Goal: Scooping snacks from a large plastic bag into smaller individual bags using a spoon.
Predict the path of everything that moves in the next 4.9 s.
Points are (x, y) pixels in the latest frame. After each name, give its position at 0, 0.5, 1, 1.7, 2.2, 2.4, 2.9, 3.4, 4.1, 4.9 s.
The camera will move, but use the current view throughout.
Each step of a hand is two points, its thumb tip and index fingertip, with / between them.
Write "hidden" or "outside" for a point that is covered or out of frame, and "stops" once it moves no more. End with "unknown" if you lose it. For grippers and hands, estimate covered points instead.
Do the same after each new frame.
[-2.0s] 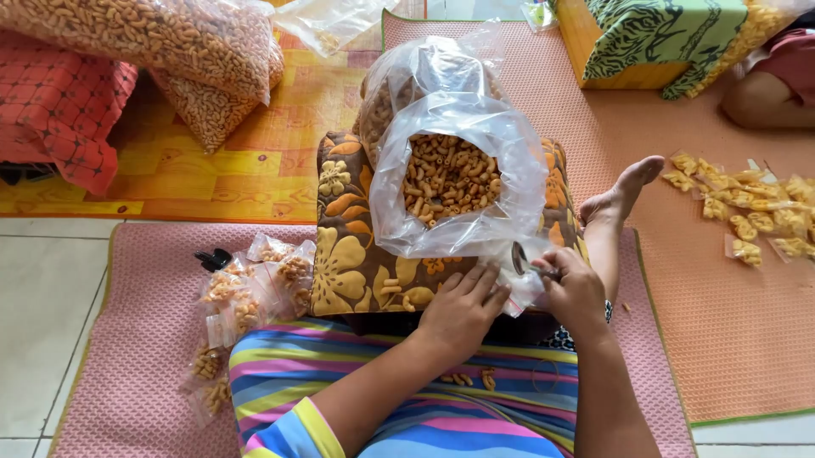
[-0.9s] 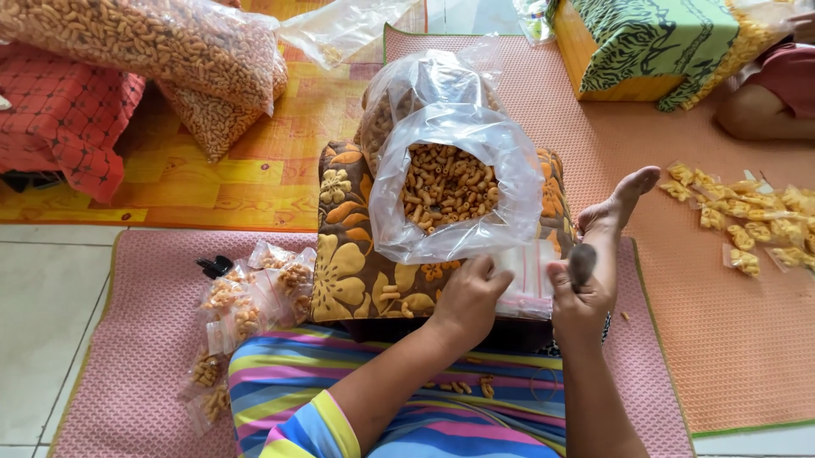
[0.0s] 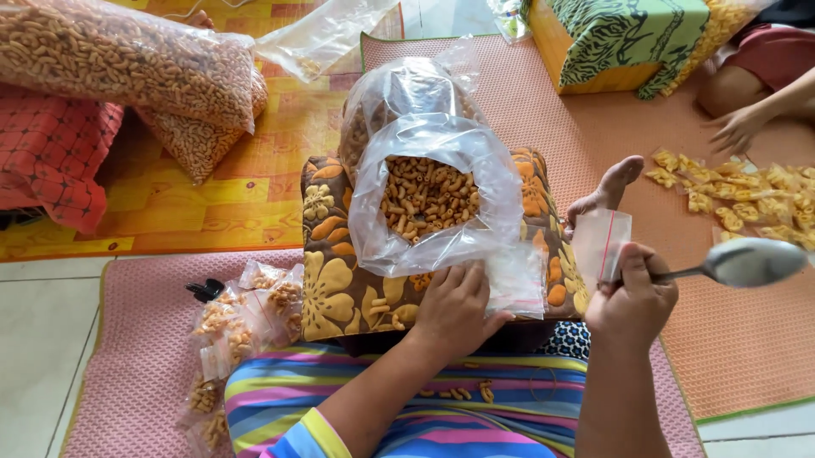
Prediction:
metal spoon: (713, 267) (524, 249) (485, 287) (461, 296) (463, 295) (427, 267) (438, 243) (448, 221) (491, 200) (466, 183)
small clear zip bag: (601, 246) (455, 298) (422, 301) (405, 294) (381, 311) (340, 307) (324, 317) (338, 294) hidden hidden
left hand: (509, 311)/(482, 274) (448, 275)/(453, 269) (431, 282)/(425, 265) (442, 294)/(432, 274) (410, 307)/(432, 301) (406, 320)/(396, 302) (395, 330)/(384, 305) (414, 294)/(398, 292) (449, 236)/(445, 184) (459, 217)/(462, 158)
right hand: (636, 248)/(630, 255) (499, 270)/(485, 258) (471, 281)/(465, 278) (434, 303)/(459, 323) (439, 286)/(454, 303) (456, 290)/(458, 251) (451, 225)/(454, 221) (471, 234)/(473, 230) (525, 191)/(514, 189) (485, 170)/(489, 174)

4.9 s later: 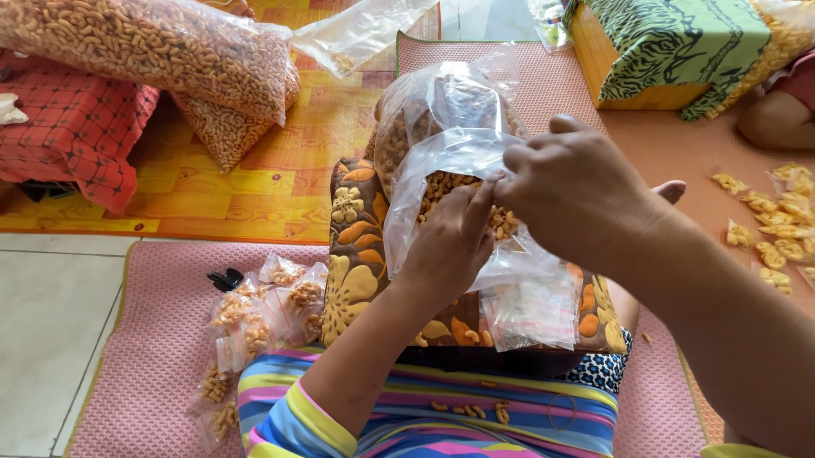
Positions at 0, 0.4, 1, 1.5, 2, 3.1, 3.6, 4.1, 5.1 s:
metal spoon: (500, 203) (486, 192) (487, 217) (487, 234) (501, 255) (530, 255) (570, 282) (579, 341) (564, 353)
small clear zip bag: hidden (472, 231) (421, 267) (422, 278) (459, 277) (463, 278) (463, 329) (463, 354) (455, 361)
left hand: (487, 234)/(496, 174) (481, 227)/(449, 167) (451, 284)/(394, 215) (447, 293)/(410, 220) (460, 289)/(458, 220) (493, 275)/(434, 206) (450, 288)/(381, 222) (450, 322)/(387, 249) (453, 340)/(397, 268)
right hand: (521, 189)/(525, 193) (537, 198)/(538, 210) (481, 247)/(481, 249) (508, 248)/(511, 240) (539, 233)/(543, 251) (487, 283)/(502, 261) (515, 298)/(635, 221) (506, 324)/(532, 277) (472, 335)/(477, 333)

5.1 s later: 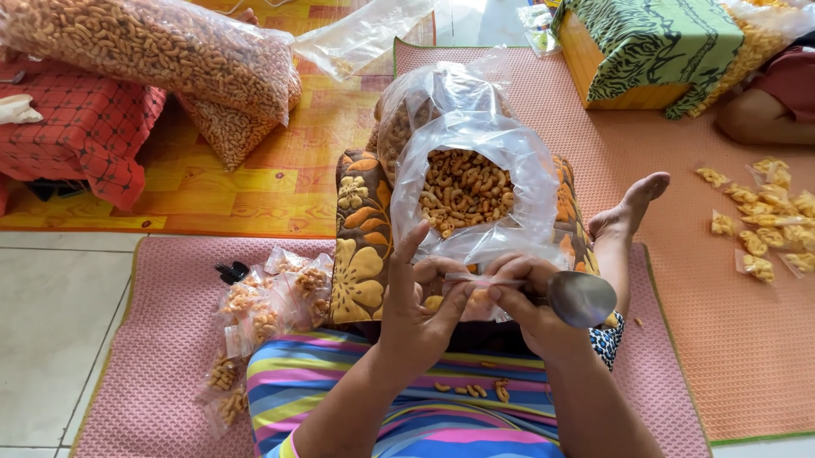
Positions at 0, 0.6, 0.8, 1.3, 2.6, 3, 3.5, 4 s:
metal spoon: (570, 299) (551, 307) (514, 331) (515, 281) (545, 270) (508, 302) (497, 297) (489, 288)
small clear zip bag: (476, 298) (465, 316) (443, 329) (287, 278) (297, 285) stops
small clear zip bag: hidden hidden hidden hidden (476, 305) (468, 286) (472, 292) (456, 290)
left hand: (470, 290)/(420, 223) (456, 307)/(421, 246) (426, 322)/(428, 294) (295, 296)/(285, 281) (459, 306)/(457, 308) (474, 306)/(458, 268) (472, 305)/(481, 272) (465, 309)/(479, 295)
right hand: (487, 288)/(491, 287) (478, 308)/(482, 302) (465, 332)/(481, 323) (524, 283)/(525, 278) (507, 304)/(499, 302) (482, 315)/(486, 307) (477, 317)/(480, 298) (476, 310)/(476, 295)

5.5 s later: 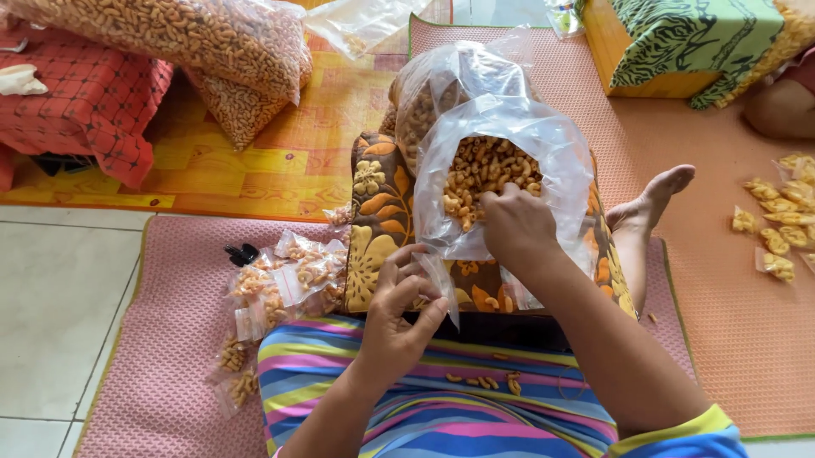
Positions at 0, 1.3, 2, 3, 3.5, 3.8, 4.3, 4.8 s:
metal spoon: hidden (525, 224) (545, 174) (528, 204) (546, 181) (545, 171) (542, 154) (511, 205)
small clear zip bag: (436, 282) (503, 258) (444, 237) (466, 253) (505, 211) (510, 186) (492, 191) (499, 210)
left hand: (447, 310)/(442, 307) (503, 263)/(507, 196) (476, 254)/(418, 200) (494, 259)/(445, 187) (513, 222)/(496, 144) (509, 204)/(498, 142) (508, 198)/(474, 141) (522, 213)/(483, 151)
right hand: (497, 216)/(497, 211) (570, 209)/(559, 224) (578, 182)/(587, 189) (554, 204)/(547, 206) (579, 160)/(567, 174) (555, 161)/(550, 170) (599, 165)/(589, 154) (517, 215)/(509, 187)

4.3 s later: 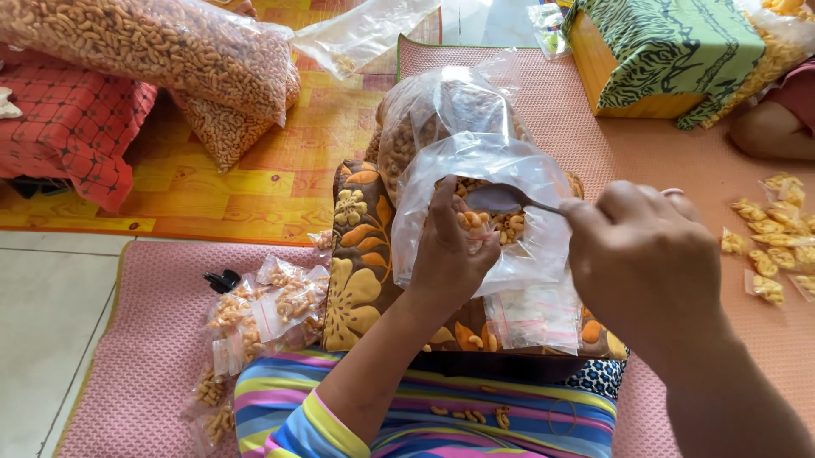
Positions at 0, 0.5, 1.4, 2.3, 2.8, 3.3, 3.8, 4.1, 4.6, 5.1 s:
metal spoon: (527, 201) (495, 252) (464, 270) (519, 328) (534, 391) (628, 347) (599, 355) (564, 367) (502, 374) (546, 304)
small clear zip bag: (475, 233) (484, 280) (461, 336) (492, 445) (513, 445) (503, 406) (475, 414) (465, 418) (342, 363) (222, 320)
left hand: (493, 239)/(455, 181) (506, 261)/(463, 200) (455, 246)/(458, 226) (477, 350)/(478, 349) (485, 375)/(485, 370) (482, 375)/(470, 337) (459, 356)/(457, 361) (460, 360)/(458, 365) (324, 339)/(327, 345) (226, 321)/(201, 305)
right hand: (588, 216)/(577, 204) (501, 262)/(492, 235) (464, 289)/(458, 261) (486, 346)/(487, 335) (500, 361)/(504, 359) (534, 349)/(537, 295) (494, 357)/(497, 350) (476, 357)/(477, 355) (487, 355)/(494, 336) (542, 304)/(541, 304)

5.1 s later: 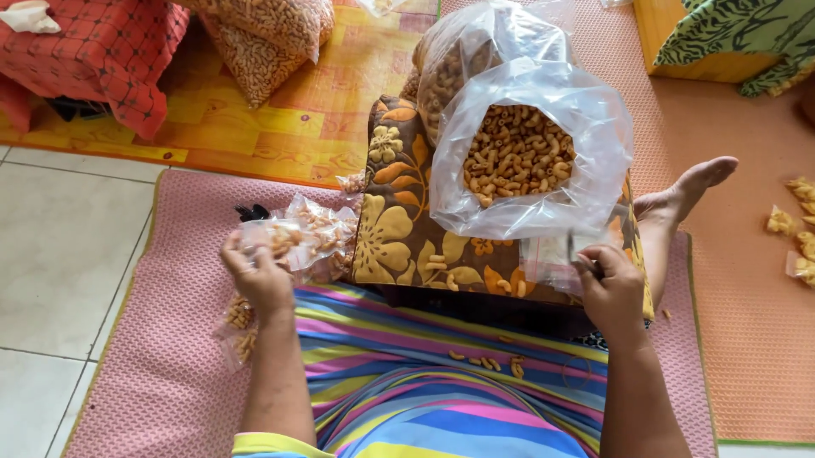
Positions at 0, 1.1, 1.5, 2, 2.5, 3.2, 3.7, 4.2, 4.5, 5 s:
metal spoon: (579, 258) (603, 230) (550, 272) (535, 262) (590, 245) (523, 212) (526, 197) (530, 182) (580, 195) (581, 173)
small clear zip bag: (267, 239) (244, 321) stops
small clear zip bag: hidden (535, 300) (505, 288) (509, 261) (504, 279) (457, 274) (432, 266) (494, 240) (514, 226) (552, 195)
left hand: (267, 246)/(246, 228) (526, 286)/(519, 213) (494, 282)/(504, 215) (514, 276)/(504, 262) (496, 277)/(495, 277) (477, 294)/(450, 287) (453, 287)/(436, 291) (514, 255)/(488, 194) (525, 235)/(508, 170) (556, 206)/(554, 138)
right hand: (575, 258)/(575, 258) (539, 281)/(529, 286) (535, 281)/(520, 265) (507, 281)/(515, 279) (520, 277)/(516, 277) (560, 234)/(560, 207) (517, 197)/(517, 190) (553, 199)/(551, 197) (633, 206)/(613, 196) (613, 170)/(608, 181)

